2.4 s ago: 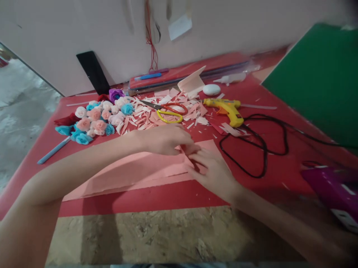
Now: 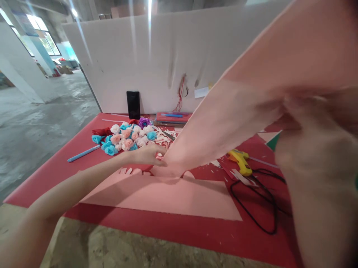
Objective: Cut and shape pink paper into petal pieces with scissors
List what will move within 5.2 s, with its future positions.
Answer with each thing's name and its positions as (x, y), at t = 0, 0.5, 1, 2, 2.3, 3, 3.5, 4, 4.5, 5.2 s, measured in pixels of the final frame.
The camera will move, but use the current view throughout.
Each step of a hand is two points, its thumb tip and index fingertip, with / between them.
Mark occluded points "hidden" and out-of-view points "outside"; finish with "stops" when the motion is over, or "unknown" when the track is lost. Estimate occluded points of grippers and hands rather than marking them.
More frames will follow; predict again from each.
long pink crepe paper strip: (224, 119) (209, 158) (174, 170) (181, 136) (193, 126) (184, 138) (193, 127) (189, 121) (189, 118) (183, 138)
left hand: (167, 165)/(169, 165) (166, 226)/(190, 218) (165, 152)/(165, 151) (169, 131)/(175, 133) (167, 133)/(176, 133) (168, 122)/(178, 118) (182, 135)/(182, 137) (180, 129)/(181, 132) (174, 125)/(178, 117) (169, 136)/(170, 141)
right hand: (279, 98)/(284, 94) (239, 110)/(242, 105) (196, 133)/(196, 127) (201, 134)/(200, 127) (206, 139)/(209, 140) (201, 135)/(200, 130) (203, 131)/(208, 110) (191, 136)/(192, 135) (201, 133)/(202, 137) (201, 140)/(199, 147)

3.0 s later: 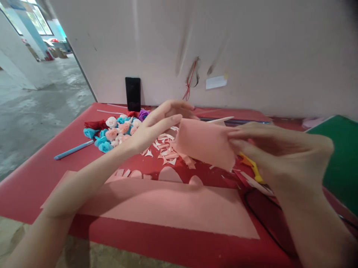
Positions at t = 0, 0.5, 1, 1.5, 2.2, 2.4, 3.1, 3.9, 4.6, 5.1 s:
long pink crepe paper strip: (206, 143) (223, 127) (213, 118) (214, 114) (205, 143) (206, 144) (205, 149) (184, 165) (174, 175) (168, 184)
left hand: (181, 117)/(195, 112) (198, 137)/(197, 138) (197, 127)/(196, 132) (190, 122)/(193, 111) (185, 140)/(184, 146) (186, 143)/(187, 144) (190, 147)/(197, 153) (156, 159)/(152, 166) (152, 171)/(145, 173) (149, 168)/(149, 163)
right hand: (228, 138)/(233, 133) (236, 134)/(242, 102) (212, 138)/(210, 135) (227, 135)/(228, 141) (230, 146)/(225, 155) (228, 147)/(227, 156) (228, 148)/(225, 164) (206, 165)/(213, 167) (175, 167)/(171, 165) (170, 183)/(178, 188)

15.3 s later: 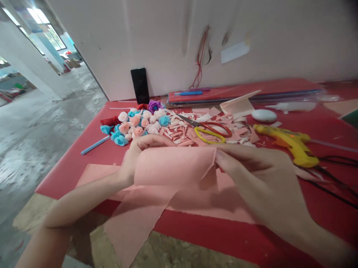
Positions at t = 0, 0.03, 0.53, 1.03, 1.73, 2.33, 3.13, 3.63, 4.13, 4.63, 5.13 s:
long pink crepe paper strip: (168, 175) (168, 175) (168, 177) (168, 180) (170, 180) (169, 171) (174, 183) (179, 187) stops
left hand: (169, 149)/(172, 150) (170, 149)/(172, 150) (170, 150)/(174, 146) (176, 156)/(174, 152) (175, 167)/(188, 161) (152, 146)/(180, 137) (186, 150)/(187, 154) (185, 153)/(189, 149) (179, 147)/(179, 150) (181, 149)/(183, 151) (184, 168)/(194, 155)
right hand: (215, 152)/(218, 178) (215, 152)/(218, 178) (213, 154)/(218, 173) (214, 154)/(227, 174) (217, 153)/(222, 170) (195, 148)/(210, 163) (207, 161)/(198, 165) (207, 166)/(202, 180) (205, 171)/(201, 173) (204, 170)/(198, 174) (204, 166)/(198, 171)

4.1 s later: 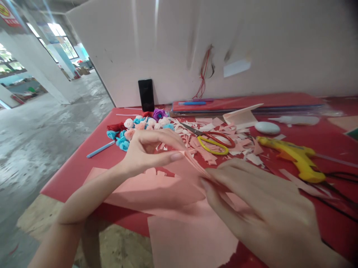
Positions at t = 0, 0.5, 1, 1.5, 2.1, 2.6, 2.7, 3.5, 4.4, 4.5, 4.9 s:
long pink crepe paper strip: (185, 194) (186, 195) (185, 196) (183, 186) (183, 182) (191, 174) (194, 176) (199, 208) (207, 191) (208, 189) (222, 191)
left hand: (186, 157)/(186, 159) (188, 159)/(189, 161) (189, 176)/(199, 165) (183, 148)/(180, 148) (180, 145)/(177, 146) (176, 131)/(171, 139) (178, 132)/(172, 140) (203, 186)/(201, 194) (188, 155)/(189, 159) (186, 149)/(185, 155) (198, 163)/(205, 145)
right hand: (209, 180)/(205, 183) (208, 180)/(202, 183) (208, 176)/(202, 180) (209, 170)/(216, 188) (205, 171)/(211, 183) (208, 159)/(209, 172) (208, 160)/(206, 169) (213, 173)/(214, 187) (222, 149)/(228, 161) (229, 146)/(232, 157) (243, 139)/(243, 151)

